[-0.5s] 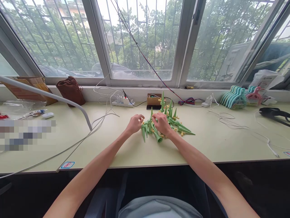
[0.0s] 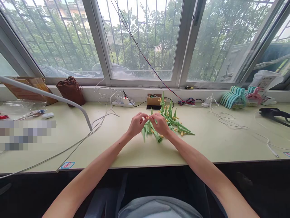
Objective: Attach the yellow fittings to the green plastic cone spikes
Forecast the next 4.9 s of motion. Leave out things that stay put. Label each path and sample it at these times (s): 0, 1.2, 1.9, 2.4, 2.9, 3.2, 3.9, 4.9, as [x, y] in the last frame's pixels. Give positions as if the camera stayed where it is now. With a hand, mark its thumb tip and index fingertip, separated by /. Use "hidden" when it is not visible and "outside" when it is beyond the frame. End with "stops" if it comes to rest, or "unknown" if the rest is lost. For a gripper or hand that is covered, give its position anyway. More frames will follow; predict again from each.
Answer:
small green plastic cone spike: [150, 127] [149, 127] [149, 122] [146, 119] [142, 117] stops
left hand: [149, 118]/[148, 119] [153, 128]/[151, 126] [154, 124]/[150, 127] [151, 119]/[150, 123] [147, 116]/[145, 118] [146, 116]/[145, 118] [146, 116]/[145, 119] [148, 117]/[147, 120]
right hand: [150, 118]/[148, 121] [155, 113]/[154, 116] [154, 115]/[153, 116] [153, 116]/[152, 116] [150, 120]/[150, 120] [150, 122]/[149, 122] [150, 122]/[149, 123] [149, 122]/[149, 125]

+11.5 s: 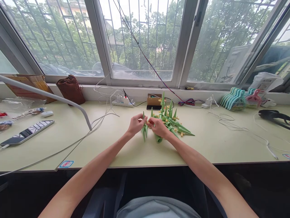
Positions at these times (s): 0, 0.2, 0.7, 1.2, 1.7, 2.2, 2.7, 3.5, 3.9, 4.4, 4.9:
small green plastic cone spike: [144, 117] [144, 118] [145, 118] [145, 118] [145, 118] [146, 118] [147, 121] [151, 125] stops
small yellow fitting: [147, 121] [148, 121] [148, 121] [148, 121] [149, 119] [149, 119] [149, 119] [150, 118] [155, 114] stops
left hand: [148, 117]/[147, 120] [148, 118]/[147, 121] [149, 118]/[147, 121] [149, 118]/[147, 121] [149, 117]/[147, 121] [150, 117]/[148, 122] [148, 116]/[150, 121] [145, 114]/[148, 119] [145, 118]/[145, 120] [151, 124]/[153, 122] [149, 123]/[150, 121]
right hand: [148, 123]/[150, 126] [148, 124]/[151, 126] [148, 124]/[153, 127] [148, 123]/[153, 128] [149, 119]/[154, 125] [148, 120]/[150, 123] [147, 121]/[152, 123] [150, 118]/[153, 121] [156, 114]/[158, 117] [156, 114]/[157, 118] [156, 115]/[156, 118]

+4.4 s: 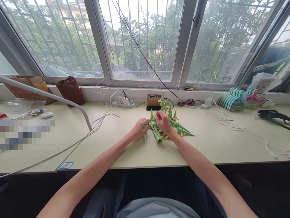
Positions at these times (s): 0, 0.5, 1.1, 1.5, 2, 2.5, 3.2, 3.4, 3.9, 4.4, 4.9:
right hand: [156, 115]/[157, 118] [155, 115]/[156, 118] [154, 116]/[153, 117] [154, 117]/[152, 117] [156, 115]/[155, 115] [158, 113]/[157, 115] [154, 116]/[153, 117] [154, 116]/[152, 117] [154, 117]/[153, 120] [154, 117]/[153, 116] [152, 122]/[151, 123]

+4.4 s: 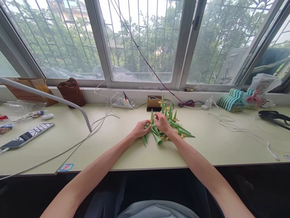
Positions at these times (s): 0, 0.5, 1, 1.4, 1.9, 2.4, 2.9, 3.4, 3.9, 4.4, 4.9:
small green plastic cone spike: [152, 128] [150, 127] [146, 124] [142, 120] [145, 122] [147, 124] [148, 127] [150, 123] [151, 124] [153, 123] [152, 126]
left hand: [151, 126]/[152, 124] [149, 124]/[152, 123] [145, 117]/[145, 117] [141, 116]/[142, 116] [145, 116]/[142, 118] [148, 118]/[146, 121] [149, 119]/[146, 124] [150, 119]/[151, 123] [150, 119]/[151, 123] [151, 121]/[151, 124] [150, 120]/[146, 126]
right hand: [155, 118]/[153, 117] [153, 123]/[151, 124] [153, 123]/[150, 124] [149, 130]/[148, 130] [149, 130]/[149, 130] [150, 128]/[150, 129] [151, 121]/[150, 121] [152, 120]/[150, 119] [152, 119]/[153, 119] [154, 117]/[154, 118] [151, 118]/[153, 120]

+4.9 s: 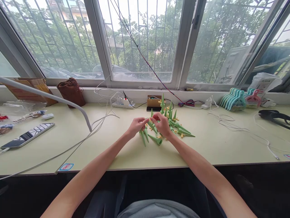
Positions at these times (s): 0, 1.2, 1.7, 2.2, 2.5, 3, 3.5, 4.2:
right hand: [151, 118]/[153, 119] [150, 117]/[154, 120] [150, 117]/[154, 120] [151, 117]/[154, 120] [151, 119]/[154, 121] [150, 120]/[149, 119] [150, 121]/[149, 122] [149, 121]/[151, 125]

